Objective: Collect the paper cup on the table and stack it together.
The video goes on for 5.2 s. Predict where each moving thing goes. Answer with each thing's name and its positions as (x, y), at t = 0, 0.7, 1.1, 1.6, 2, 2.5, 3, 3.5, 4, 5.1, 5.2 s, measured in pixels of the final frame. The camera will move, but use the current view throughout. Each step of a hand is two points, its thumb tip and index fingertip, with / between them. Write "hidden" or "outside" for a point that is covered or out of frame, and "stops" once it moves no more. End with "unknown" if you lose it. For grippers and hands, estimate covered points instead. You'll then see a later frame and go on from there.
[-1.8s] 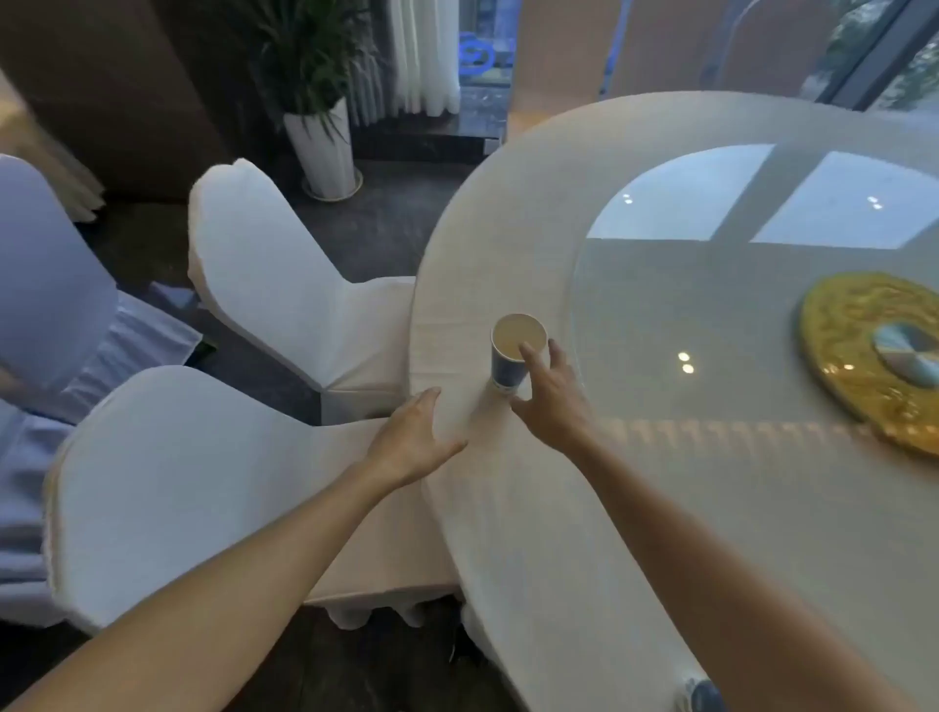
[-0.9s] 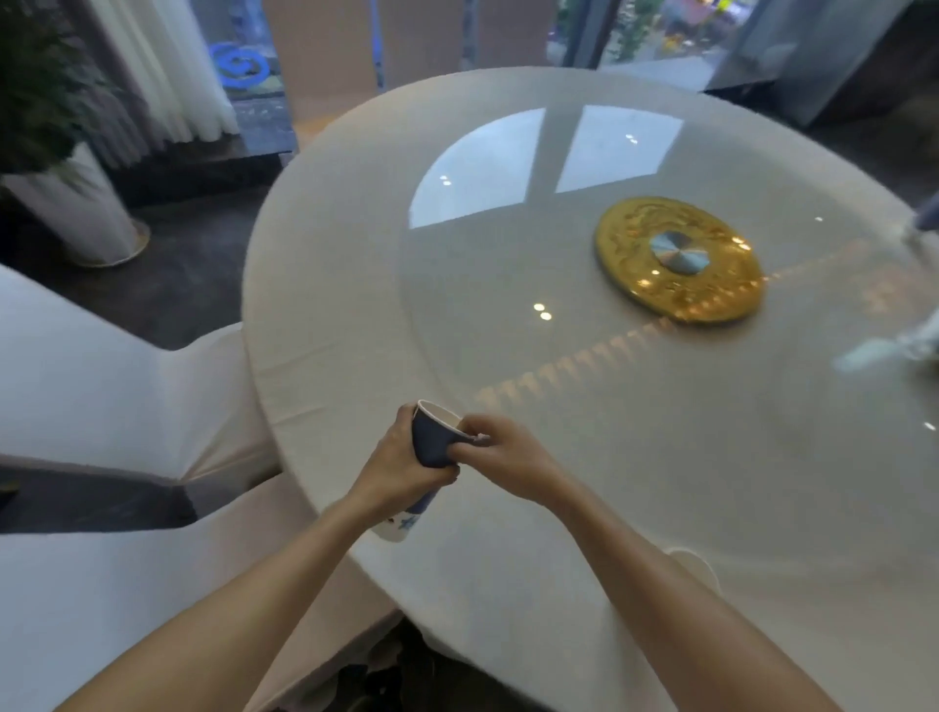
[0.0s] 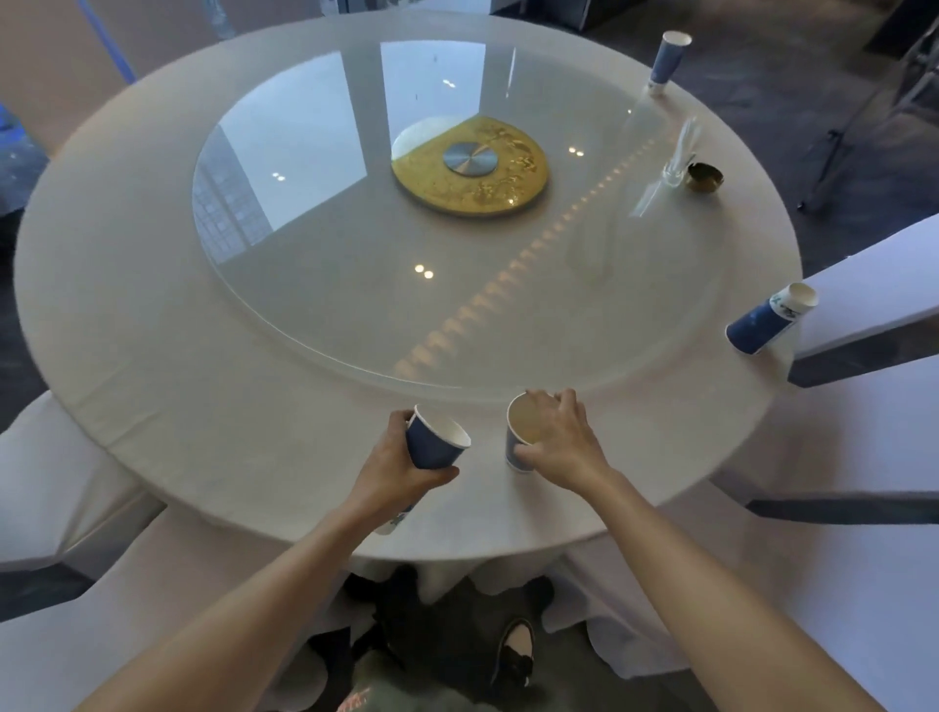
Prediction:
blue paper cup: (430, 451) (635, 463) (721, 491) (704, 547) (664, 569) (734, 574) (917, 601) outside outside (915, 443) (938, 430)
blue paper cup: (524, 430) (728, 431) (761, 466) (724, 531) (677, 557) (758, 564) outside outside outside outside outside
crumpled white tissue: hidden (685, 545) (685, 545) (685, 545) (711, 547) (750, 550) outside hidden hidden hidden hidden
left hand: (455, 474)/(423, 417) (661, 500)/(641, 434) (741, 529)/(717, 474) (714, 580)/(682, 533) (670, 596)/(643, 554) (741, 606)/(709, 552) outside/(890, 562) outside outside (930, 441)/(871, 433) outside/(887, 425)
right hand: (518, 446)/(530, 393) (709, 440)/(706, 390) (734, 475)/(742, 463) (725, 522)/(741, 509) (679, 567)/(672, 525) (756, 555)/(751, 554) outside/(931, 554) outside outside (912, 354)/(886, 352) (903, 345)/(872, 340)

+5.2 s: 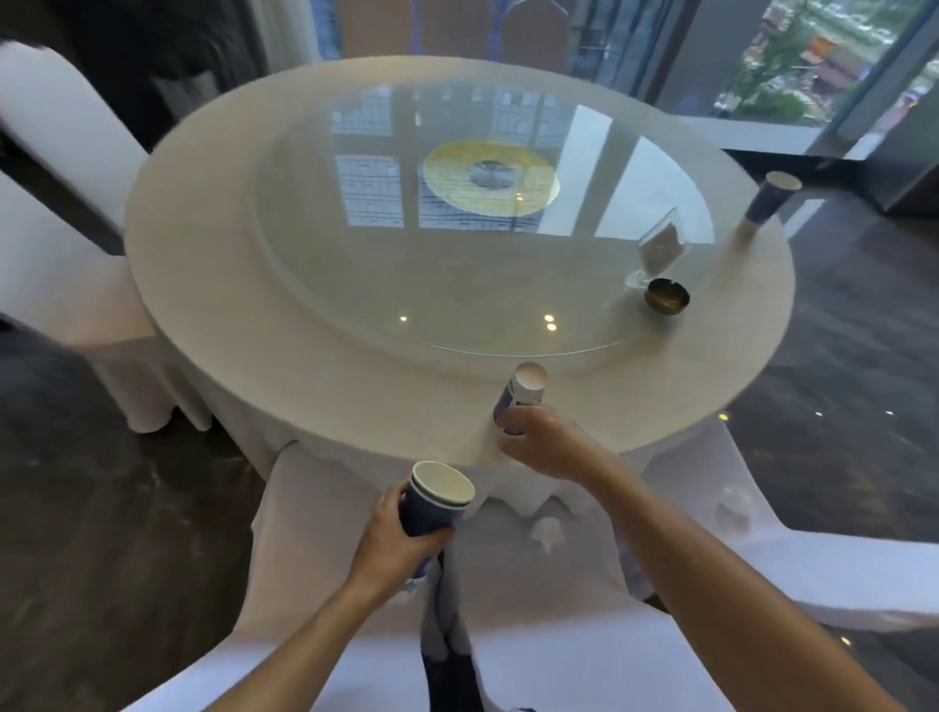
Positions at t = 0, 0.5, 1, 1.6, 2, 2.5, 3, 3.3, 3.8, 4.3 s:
blue paper cup: (427, 512) (459, 539) (478, 447) (555, 428) (529, 464) (498, 518) (506, 536) (511, 549) (619, 539) hidden
blue paper cup: (442, 484) (466, 501) (461, 403) (526, 398) (522, 447) (496, 499) (505, 519) (510, 532) (620, 521) (802, 522)
blue paper cup: (519, 395) (519, 395) (553, 418) (588, 483) (552, 492) (505, 556) (501, 561) (507, 567) (606, 550) (775, 546)
crumpled white tissue: (547, 533) (547, 533) (547, 533) (547, 533) (547, 533) (547, 533) (547, 533) (544, 548) (653, 496) (817, 518)
left hand: (453, 534)/(423, 489) (490, 549)/(456, 511) (499, 437)/(453, 418) (569, 430)/(514, 402) (556, 485)/(514, 451) (524, 539)/(486, 492) (522, 547)/(489, 503) (528, 561)/(493, 516) (634, 561)/(605, 495) (851, 563)/(799, 489)
right hand: (503, 437)/(500, 422) (539, 411)/(507, 369) (584, 445)/(589, 416) (613, 531)/(610, 484) (567, 534)/(565, 489) (543, 560)/(545, 516) (546, 558)/(534, 518) (558, 560)/(546, 550) (643, 490)/(646, 492) (841, 516)/(799, 509)

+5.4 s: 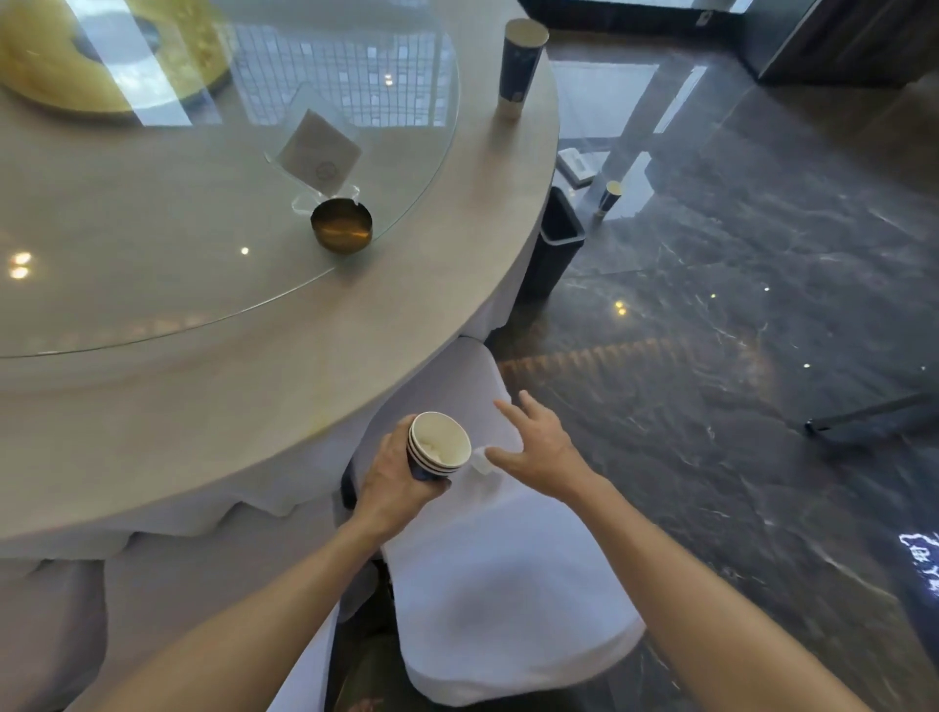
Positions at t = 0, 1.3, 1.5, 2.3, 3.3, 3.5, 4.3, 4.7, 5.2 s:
blue paper cup: (431, 460) (441, 452) (452, 429) hidden (721, 334) (730, 300) (624, 133) (557, 36) outside
blue paper cup: (439, 440) (444, 438) (454, 416) (382, 360) (724, 314) (727, 281) (620, 120) (543, 27) outside
blue paper cup: (424, 468) (436, 461) (447, 439) (376, 396) (726, 347) (731, 320) (641, 155) (578, 66) (538, 20)
crumpled white tissue: (481, 461) (476, 444) (481, 379) hidden hidden hidden hidden hidden hidden
left hand: (450, 485)/(425, 422) (458, 468)/(431, 425) (470, 448)/(439, 400) (417, 394)/(360, 349) (769, 348)/(705, 295) (772, 313)/(711, 263) (649, 134)/(603, 104) (583, 34)/(530, 23) outside
right hand: (486, 447)/(497, 398) (479, 438)/(480, 440) (473, 372)/(484, 380) (364, 362)/(387, 394) (768, 334)/(744, 335) (770, 294)/(745, 292) (649, 96)/(632, 100) (580, 25)/outside (528, 56)/(517, 8)

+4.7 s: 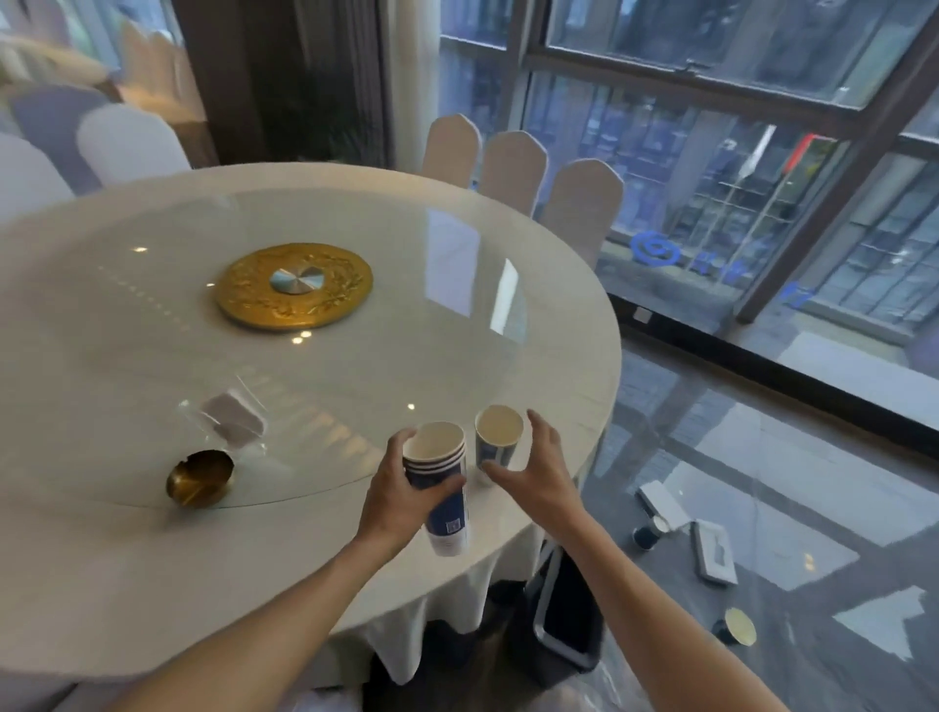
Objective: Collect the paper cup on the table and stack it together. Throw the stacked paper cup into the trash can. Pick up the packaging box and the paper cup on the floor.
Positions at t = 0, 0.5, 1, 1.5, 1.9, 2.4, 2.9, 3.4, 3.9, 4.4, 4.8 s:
blue paper cup: (436, 461) (428, 402) (462, 331) hidden hidden hidden hidden hidden hidden hidden hidden
blue paper cup: (434, 443) (422, 387) (457, 319) (595, 391) (643, 444) (669, 529) (634, 566) (589, 603) (586, 595) hidden hidden
blue paper cup: (443, 504) (444, 432) (478, 359) (591, 416) (639, 464) hidden hidden hidden hidden hidden hidden
blue paper cup: (496, 439) (492, 437) (513, 439) (586, 442) (629, 490) (650, 553) (630, 578) (588, 609) (586, 599) hidden hidden
left hand: (465, 477)/(420, 432) (457, 411)/(404, 378) (491, 340)/(447, 311) (609, 414)/(586, 367) (628, 436)/(621, 446) (655, 529)/(652, 527) (621, 564)/(618, 558) (577, 602)/(580, 597) (573, 593)/(574, 591) (700, 543)/(677, 526) (840, 530)/(799, 489)
right hand: (485, 464)/(530, 410) (475, 446)/(521, 396) (499, 432)/(526, 395) (572, 434)/(603, 409) (621, 472)/(654, 450) (685, 555)/(677, 545) (654, 577)/(653, 570) (600, 602)/(597, 607) (607, 600)/(602, 599) (719, 564)/(714, 563) (857, 541)/(852, 516)

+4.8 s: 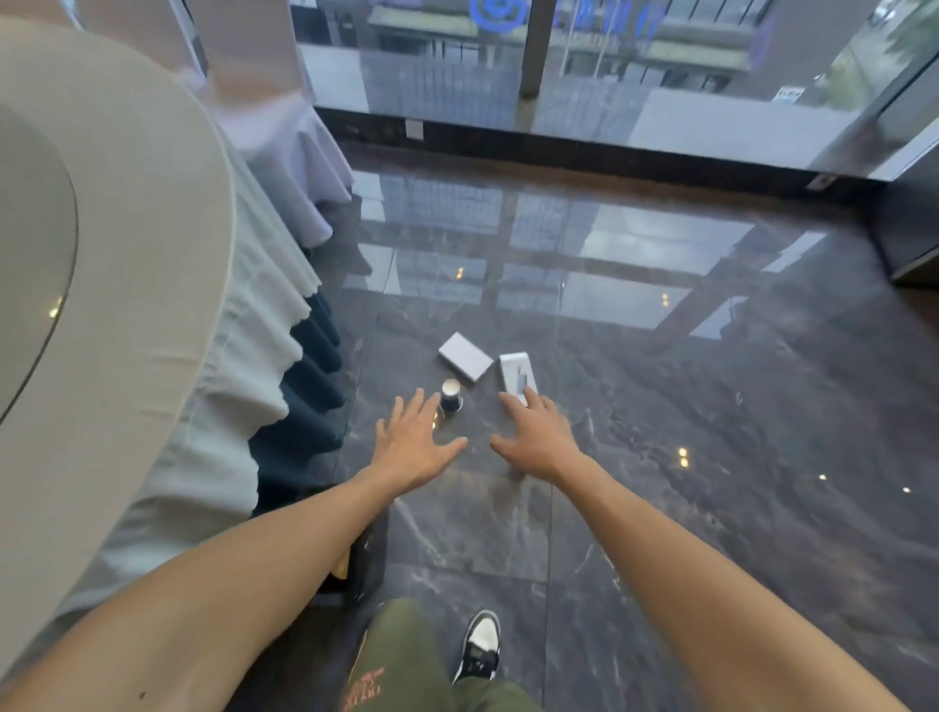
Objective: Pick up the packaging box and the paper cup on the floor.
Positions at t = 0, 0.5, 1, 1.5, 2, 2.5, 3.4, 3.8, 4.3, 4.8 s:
plain white box: (465, 357) (465, 357) (465, 357) (465, 357) (468, 353) (466, 355) (500, 364) (499, 352) (484, 332) (486, 320)
white power bank packaging box: (518, 376) (518, 376) (518, 376) (518, 376) (520, 376) (518, 381) (518, 376) (516, 361) (498, 338) (501, 327)
left hand: (469, 430)/(439, 383) (509, 338)/(471, 299) (502, 297)/(469, 282) (512, 332)/(484, 322) (481, 347)/(464, 352) (482, 355)/(461, 365) (495, 368)/(490, 361) (505, 352)/(501, 356) (494, 341)/(491, 340) (498, 332)/(495, 329)
right hand: (495, 432)/(506, 390) (541, 337)/(571, 296) (536, 308)/(575, 276) (522, 353)/(552, 332) (507, 384)/(534, 374) (505, 393)/(533, 383) (514, 380)/(516, 384) (514, 367)/(514, 368) (500, 353)/(500, 362) (509, 434)/(532, 437)

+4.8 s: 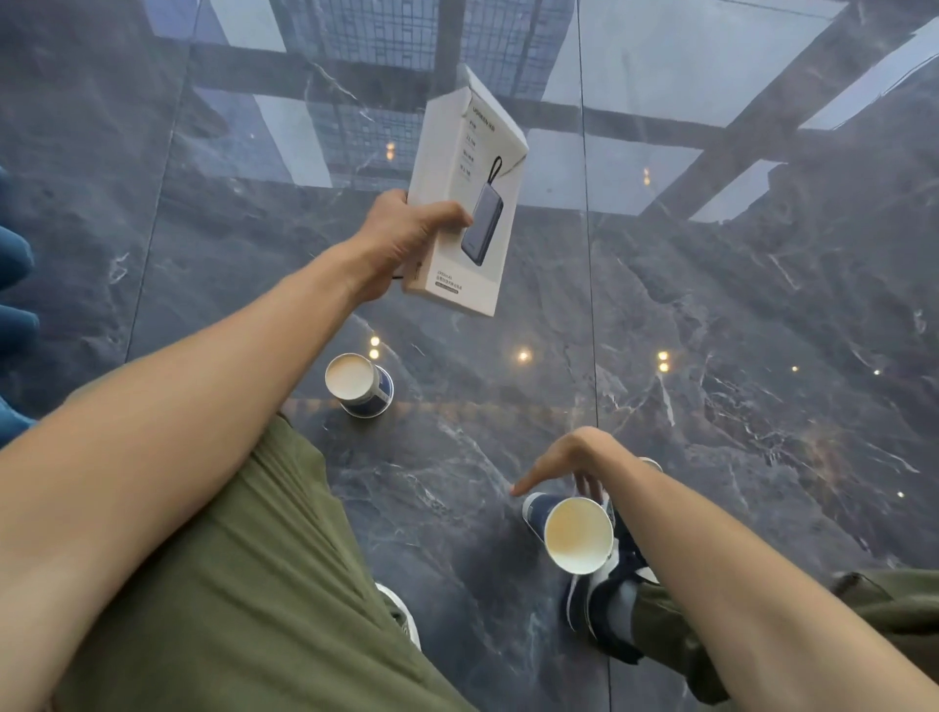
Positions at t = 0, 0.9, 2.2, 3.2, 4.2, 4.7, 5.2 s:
plain white box: (427, 183) (220, 137) (120, 149) (136, 168) (180, 157) hidden hidden
white power bank packaging box: (472, 203) (264, 135) (176, 153) (188, 165) (241, 96) hidden hidden
blue paper cup: (568, 529) (413, 305) (339, 347) (416, 367) (457, 290) hidden hidden
blue paper cup: (359, 385) (359, 385) (359, 385) (383, 374) (439, 252) hidden hidden
left hand: (465, 218)/(454, 211) (285, 155)/(274, 158) (184, 149)/(178, 170) (203, 168)/(186, 189) (258, 136)/(263, 166) unknown
right hand: (511, 490)/(556, 469) (384, 290)/(403, 283) (335, 399)/(342, 332) (420, 376)/(403, 349) (462, 325)/(471, 277) unknown

